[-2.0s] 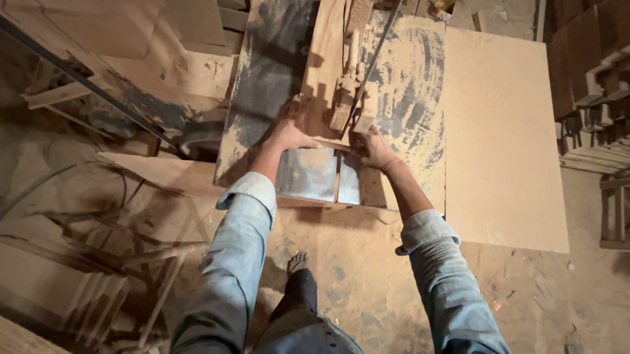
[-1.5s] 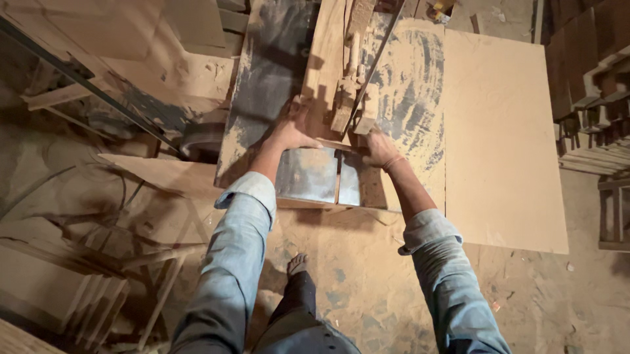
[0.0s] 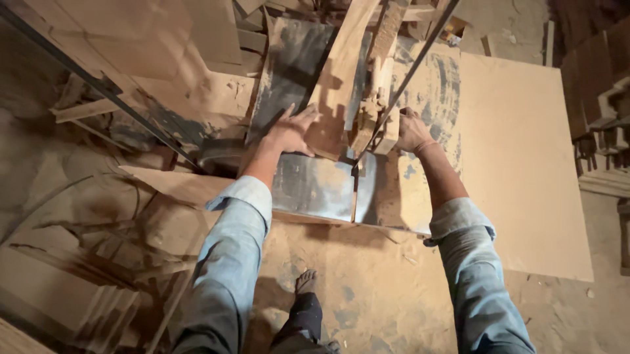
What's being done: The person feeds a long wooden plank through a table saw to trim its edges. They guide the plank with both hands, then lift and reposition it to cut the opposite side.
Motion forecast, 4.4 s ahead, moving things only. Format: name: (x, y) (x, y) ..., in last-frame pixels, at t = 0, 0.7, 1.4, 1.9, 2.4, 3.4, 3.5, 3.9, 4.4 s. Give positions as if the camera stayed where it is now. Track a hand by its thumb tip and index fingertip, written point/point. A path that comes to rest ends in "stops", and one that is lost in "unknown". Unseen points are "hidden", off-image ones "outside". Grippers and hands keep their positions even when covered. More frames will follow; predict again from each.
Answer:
wide curved wooden plank: (342, 61) (332, 51) (308, 76) (295, 100) (292, 100) (289, 198) (290, 215) (293, 243) (290, 288)
narrow curved wooden offcut strip: (388, 71) (403, 58) (477, 118) (478, 191) (479, 207) hidden hidden hidden hidden
left hand: (314, 159)/(322, 113) (325, 144)/(291, 107) (293, 189)/(260, 157) (287, 230)/(248, 201) (282, 230)/(241, 202) (281, 312)/(266, 288) (288, 350)/(277, 320) outside/(287, 348) outside/(276, 350)
right hand: (383, 138)/(381, 122) (398, 115)/(400, 95) (473, 243)/(485, 225) (419, 327)/(456, 314) (421, 329)/(430, 316) (346, 342)/(341, 330) (328, 342)/(325, 326) outside outside

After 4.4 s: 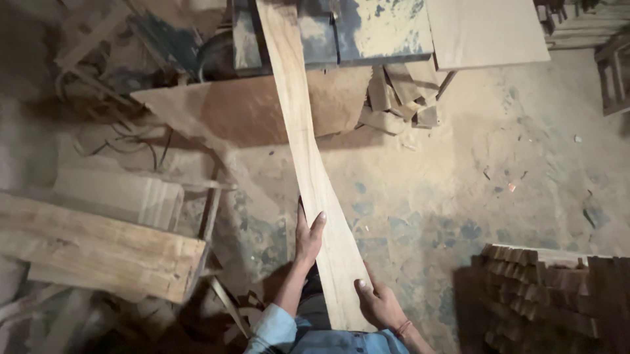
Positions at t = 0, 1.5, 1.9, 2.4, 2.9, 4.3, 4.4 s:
wide curved wooden plank: (302, 143) (333, 170) (333, 172) (333, 170) stops
left hand: (323, 214)/(304, 196) (353, 266)/(332, 245) (352, 262)/(334, 242) (351, 258)/(332, 238) (351, 258)/(332, 237) (342, 257)/(326, 237) (341, 256)/(326, 236)
right hand: (359, 280)/(362, 263) (391, 336)/(388, 321) (391, 333)/(388, 317) (390, 330)/(387, 314) (390, 330)/(389, 315) (382, 333)/(382, 317) (381, 332)/(381, 317)

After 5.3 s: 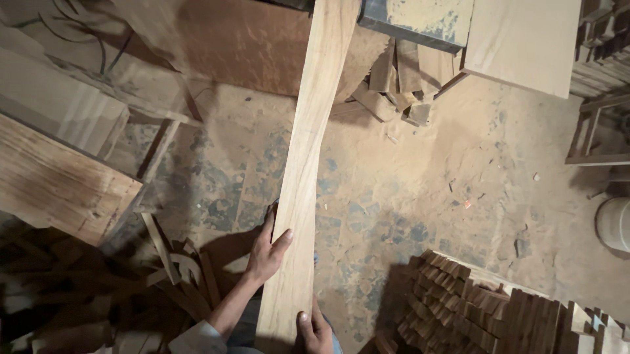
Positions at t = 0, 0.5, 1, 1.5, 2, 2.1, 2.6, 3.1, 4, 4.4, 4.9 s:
wide curved wooden plank: (307, 138) (303, 135) (305, 133) (307, 129) (307, 127) (307, 126) (305, 123) (306, 122) (310, 124) stops
left hand: (290, 231)/(274, 203) (282, 231)/(269, 204) (286, 227)/(272, 199) (288, 224)/(275, 197) (286, 222)/(276, 195) (287, 221)/(276, 194) (283, 218)/(270, 191) (283, 213)/(271, 187) (295, 217)/(281, 192) (298, 221)/(286, 198) (305, 217)/(292, 195)
right hand: (303, 313)/(308, 292) (294, 312)/(301, 288) (299, 311)/(305, 291) (300, 308)/(307, 289) (300, 307)/(303, 286) (300, 307)/(304, 287) (294, 302)/(299, 278) (295, 300)/(302, 278) (303, 288)/(310, 272) (307, 286)/(314, 271) (314, 286)/(320, 272)

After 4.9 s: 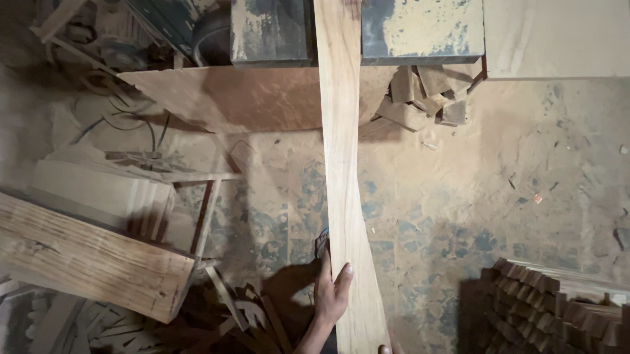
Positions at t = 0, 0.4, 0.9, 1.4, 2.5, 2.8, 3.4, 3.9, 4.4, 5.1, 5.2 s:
wide curved wooden plank: (341, 165) (342, 164) (343, 162) (343, 158) (338, 150) (338, 149) (338, 145) stops
left hand: (348, 265)/(332, 241) (351, 261)/(335, 237) (353, 258)/(336, 234) (352, 254)/(334, 229) (336, 252)/(321, 227) (334, 249)/(320, 224) (333, 244)/(318, 220) (334, 243)/(317, 219) (340, 247)/(325, 221) (348, 243)/(332, 219) (349, 242)/(334, 219)
right hand: (375, 327)/(379, 310) (379, 326)/(382, 308) (385, 328)/(387, 310) (389, 330)/(390, 311) (366, 325)/(369, 305) (363, 327)/(368, 306) (363, 325)/(367, 304) (366, 324)/(369, 303) (376, 328)/(376, 307) (384, 325)/(385, 306) (384, 324)/(385, 306)

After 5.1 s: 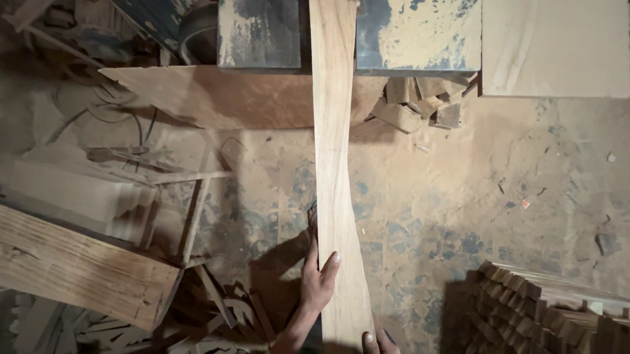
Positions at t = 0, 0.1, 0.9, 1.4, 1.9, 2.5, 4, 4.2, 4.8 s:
wide curved wooden plank: (332, 150) (332, 150) (333, 145) (332, 140) (335, 138) (332, 135) (332, 120) (333, 119) (333, 112)
left hand: (336, 255)/(321, 229) (337, 254)/(322, 228) (337, 246)/(322, 222) (335, 240)/(321, 215) (325, 63)/(306, 37) (320, 59)/(309, 39) (329, 79)/(309, 48) stops
right hand: (370, 331)/(371, 312) (370, 330)/(371, 311) (372, 321)/(375, 303) (369, 316)/(374, 298) (370, 317)/(373, 297) (368, 314)/(372, 296) (368, 299)/(370, 282) (368, 295)/(371, 278) (367, 287)/(368, 271)

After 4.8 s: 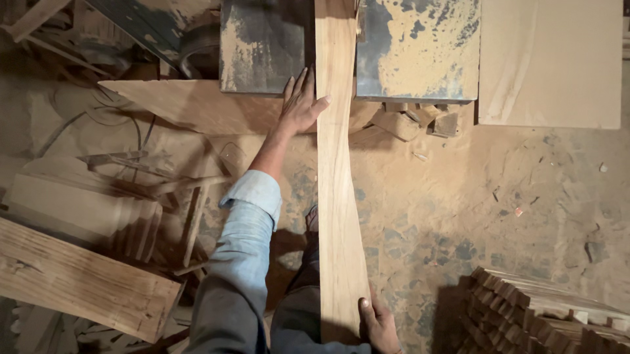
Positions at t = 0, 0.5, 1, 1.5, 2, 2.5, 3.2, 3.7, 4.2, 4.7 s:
wide curved wooden plank: (333, 128) (332, 119) (333, 114) (334, 109) (334, 105) (334, 101) (336, 95) (333, 90) (334, 81) (335, 79)
right hand: (363, 299)/(364, 282) (363, 293)/(363, 275) (363, 287)/(364, 271) (365, 281)/(365, 264) (366, 276)/(368, 259) (367, 272)/(369, 256) (368, 263)/(370, 249) (366, 256)/(366, 241) (367, 252)/(368, 237) (369, 247)/(369, 235)

